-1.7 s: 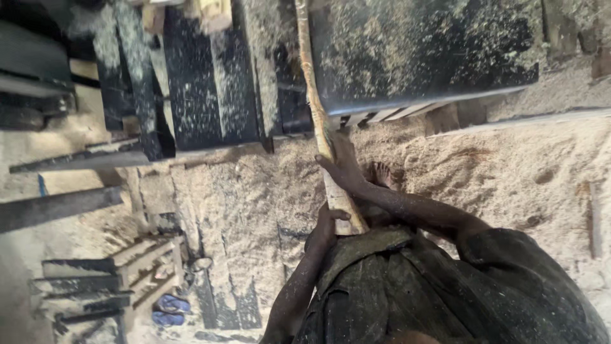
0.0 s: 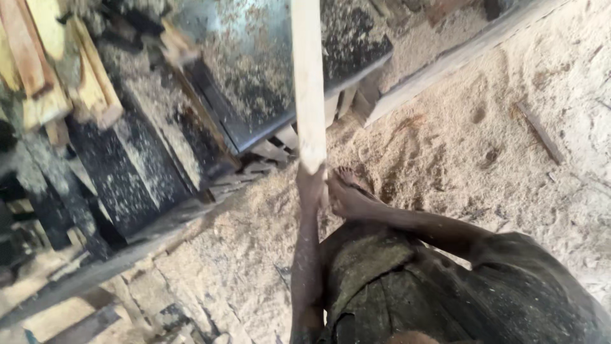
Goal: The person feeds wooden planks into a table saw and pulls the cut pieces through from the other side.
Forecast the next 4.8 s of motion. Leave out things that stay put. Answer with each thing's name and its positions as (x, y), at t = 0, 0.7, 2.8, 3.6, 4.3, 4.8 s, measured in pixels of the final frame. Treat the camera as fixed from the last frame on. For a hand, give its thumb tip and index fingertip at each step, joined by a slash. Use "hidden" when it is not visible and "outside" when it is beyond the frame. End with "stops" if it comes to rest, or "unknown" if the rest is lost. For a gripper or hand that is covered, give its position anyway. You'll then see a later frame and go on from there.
pale thin wooden plank: (307, 76) (230, 121) (203, 59) (203, 59) (203, 59) hidden
short reddish wooden plank: hidden hidden hidden (270, 141) (226, 131) (192, 75)
left hand: (316, 163)/(314, 155) (315, 253)/(299, 241) (288, 160)/(274, 156) (336, 196)/(330, 183) (310, 199)/(286, 183) (272, 148)/(246, 144)
right hand: (331, 208)/(328, 177) (263, 209)/(261, 166) outside (296, 181)/(301, 143) (259, 173)/(263, 131) (231, 124)/(239, 89)

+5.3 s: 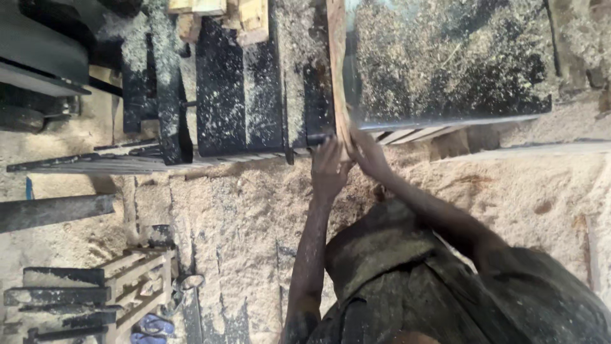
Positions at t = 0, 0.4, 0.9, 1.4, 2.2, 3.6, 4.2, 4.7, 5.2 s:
short reddish wooden plank: (338, 67) (342, 37) outside outside hidden hidden hidden hidden hidden
greenish bark plank with wide end: hidden hidden hidden outside (344, 147) (339, 83) (347, 62) (348, 29) outside
left hand: (353, 157)/(337, 138) (340, 121)/(338, 108) (324, 125)/(306, 105) (385, 179)/(366, 157) (359, 229)/(337, 207) (342, 158)/(334, 142) (343, 126)/(336, 114) (325, 81)/(319, 76) (345, 169)/(317, 150)
right hand: (348, 141)/(350, 127) (345, 114)/(346, 103) (434, 9)/outside (599, 24)/(596, 18) (329, 181)/(356, 143) (318, 112)/(336, 87) (328, 74)/(334, 69) (340, 53)/(339, 59) outside

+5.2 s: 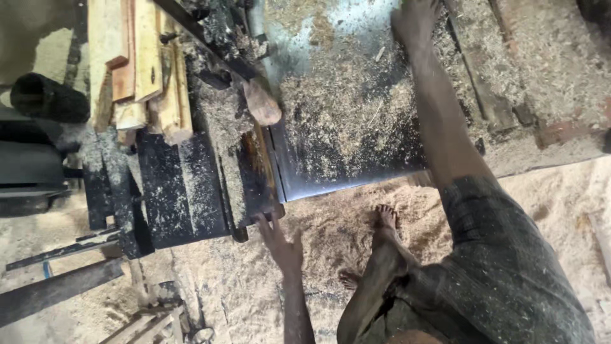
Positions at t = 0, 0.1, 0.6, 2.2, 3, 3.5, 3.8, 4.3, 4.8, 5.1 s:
short pale wooden plank: hidden (429, 9) (346, 192) (284, 128) outside hidden hidden hidden hidden hidden
long pale knotted plank: hidden hidden hidden hidden hidden (370, 193) (341, 255) (285, 254) (273, 217) (266, 182)
left hand: (298, 222)/(271, 209) (317, 229)/(291, 216) (366, 275)/(368, 255) (294, 173)/(282, 162) (308, 181)/(272, 169) (359, 276)/(356, 269) outside outside (315, 329)/(305, 307) (300, 304)/(288, 274)
right hand: (398, 17)/(402, 0) (404, 37)/(416, 6) (363, 285)/(372, 255) (285, 158)/(291, 144) unknown

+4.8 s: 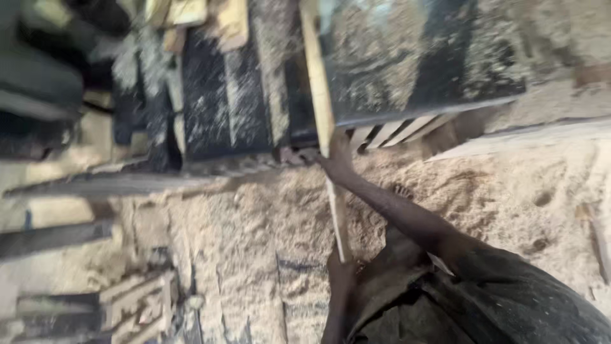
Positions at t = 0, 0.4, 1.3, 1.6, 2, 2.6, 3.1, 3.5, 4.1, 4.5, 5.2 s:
long pale knotted plank: (325, 119) (324, 83) (314, 51) (338, 28) (348, 6) (308, 53) hidden hidden hidden hidden hidden
narrow rough-edged plank: hidden hidden hidden hidden hidden (462, 123) (354, 200) (320, 189) (310, 131) (311, 100) (309, 95)
left hand: (348, 240)/(337, 222) (342, 206)/(330, 179) (351, 130)/(328, 115) (351, 122)/(319, 109) (360, 92)/(316, 85) (401, 185)/(402, 179) (358, 292)/(369, 289) (343, 295)/(337, 275) (334, 267)/(326, 241) (338, 221)/(306, 186) (340, 206)/(312, 184)
right hand: (314, 143)/(335, 113) (307, 99)/(331, 75) (320, 114)/(322, 114) (500, 24)/outside outside (406, 205)/(412, 197) (346, 265)/(353, 230) (319, 249)/(330, 198) (311, 207)/(325, 162) (297, 162)/(322, 125) (318, 191)/(326, 165)

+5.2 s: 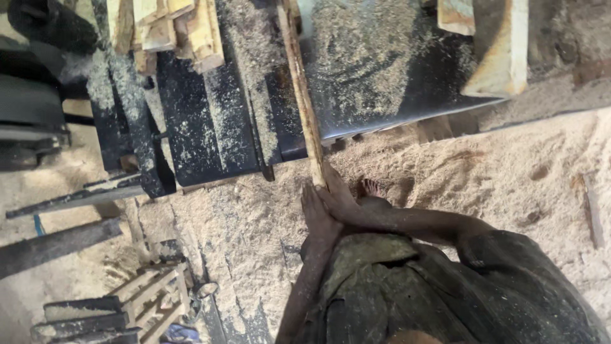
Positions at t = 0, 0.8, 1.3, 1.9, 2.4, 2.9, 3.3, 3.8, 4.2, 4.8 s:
narrow rough-edged plank: (302, 91) (291, 52) (283, 32) hidden hidden hidden hidden hidden hidden hidden
thin yellow wooden plank: (456, 15) (456, 15) (393, 94) (322, 205) (314, 182) (302, 99) (303, 64) (299, 41) (305, 73) hidden
yellow-brown bark plank: hidden hidden hidden hidden hidden hidden outside outside (392, 71) (316, 171)
left hand: (343, 202)/(313, 182) (316, 106)/(279, 79) (356, 183)/(347, 156) (370, 322)/(359, 284) (349, 289)/(343, 262) (335, 210)/(311, 173) (328, 153)/(300, 118) (321, 94)/(294, 60) (353, 149)/(326, 133) (357, 279)/(340, 243)
right hand: (320, 188)/(326, 160) (356, 28)/outside (374, 141)/(391, 107) (334, 275)/(339, 233) (315, 232)/(324, 191) (323, 145)/(325, 126) outside (405, 2)/outside (383, 130)/(410, 99) (318, 249)/(332, 199)

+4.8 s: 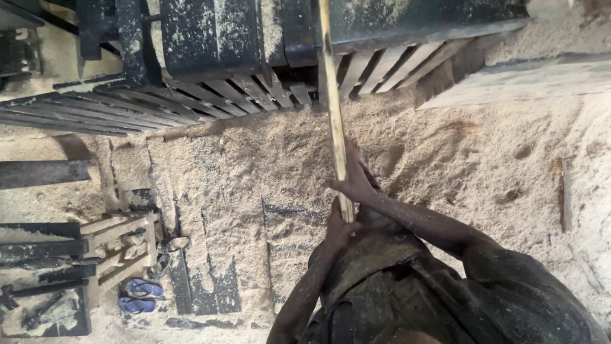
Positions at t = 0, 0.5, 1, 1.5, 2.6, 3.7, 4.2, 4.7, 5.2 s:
yellow-brown bark plank: (334, 105) (328, 46) outside outside hidden hidden hidden hidden hidden
long orange plank with dark bark: outside outside outside outside (264, 96) (293, 125) (325, 124) (321, 49) (319, 17)
left hand: (358, 227)/(344, 191) (353, 175)/(331, 141) (342, 89)/(324, 66) outside (200, 252)/(197, 227) (301, 266)/(298, 255) (352, 261)/(332, 235) (346, 198)/(330, 178) (336, 173)/(328, 144)
right hand: (324, 188)/(347, 136) (323, 140)/(338, 89) (317, 33)/(331, 8) outside (254, 144)/(286, 83) (286, 173)/(300, 154) (322, 157)/(335, 124) (322, 80)/(335, 59) (314, 95)/(333, 55)

